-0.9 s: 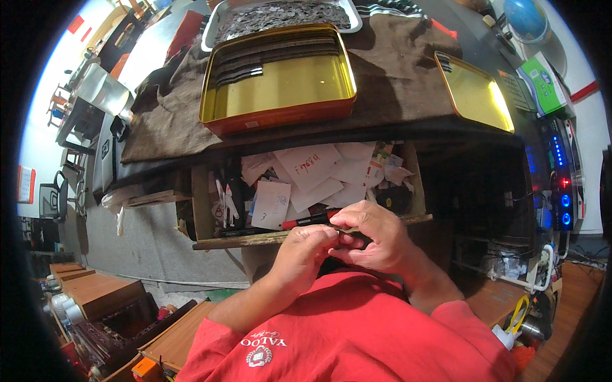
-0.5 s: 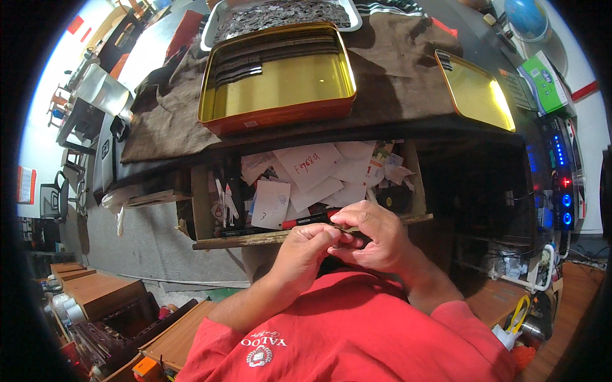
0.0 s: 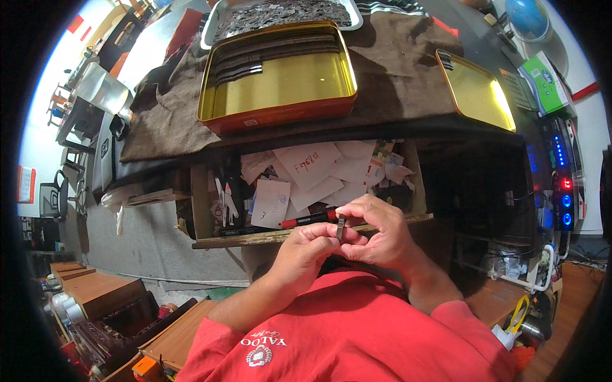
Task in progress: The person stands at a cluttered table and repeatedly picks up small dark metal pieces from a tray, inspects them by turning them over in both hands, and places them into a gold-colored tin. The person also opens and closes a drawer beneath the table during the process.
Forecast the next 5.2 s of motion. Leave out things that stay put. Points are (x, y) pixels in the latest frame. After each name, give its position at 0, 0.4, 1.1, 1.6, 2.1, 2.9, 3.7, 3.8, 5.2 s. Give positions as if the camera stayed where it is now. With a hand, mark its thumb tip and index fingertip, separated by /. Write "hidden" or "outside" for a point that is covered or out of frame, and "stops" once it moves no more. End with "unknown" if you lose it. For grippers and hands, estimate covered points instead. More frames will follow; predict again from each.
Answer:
left hand: (334, 237)/(343, 240) (328, 235)/(348, 232) (335, 236)/(346, 239) (338, 230)/(353, 233) (346, 234)/(357, 238) (338, 231)/(347, 235) (348, 241)/(344, 264) (347, 240)/(344, 263) (336, 231)/(347, 248)
right hand: (343, 245)/(341, 212) (337, 248)/(340, 213) (342, 242)/(339, 211) (342, 244)/(335, 210) (350, 226)/(346, 218) (357, 217)/(354, 222) (354, 212)/(367, 231) (354, 210)/(367, 231) (363, 212)/(364, 233)

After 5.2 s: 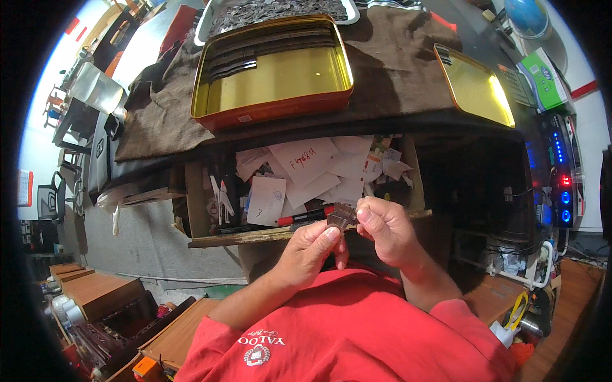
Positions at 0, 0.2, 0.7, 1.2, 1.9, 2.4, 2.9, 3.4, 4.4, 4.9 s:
stack of small dark metal pieces: (342, 217) (342, 217) (347, 233) (342, 228) (336, 222) (336, 220) (364, 226) (411, 136) (442, 60) (440, 62)
left hand: (332, 228)/(344, 246) (331, 228)/(342, 244) (335, 237)/(337, 263) (343, 232)/(344, 220) (332, 228)/(342, 224) (335, 230)/(337, 202) (341, 227)/(339, 188) (373, 230)/(369, 170) (337, 231)/(333, 195) (334, 233)/(330, 199)
right hand: (360, 209)/(362, 230) (360, 211)/(361, 230) (360, 224)/(348, 219) (342, 220)/(343, 218) (340, 249)/(333, 211) (339, 245)/(332, 210) (350, 230)/(350, 218) (412, 189)/(413, 177) (441, 51)/(439, 51) (447, 59)/(437, 53)

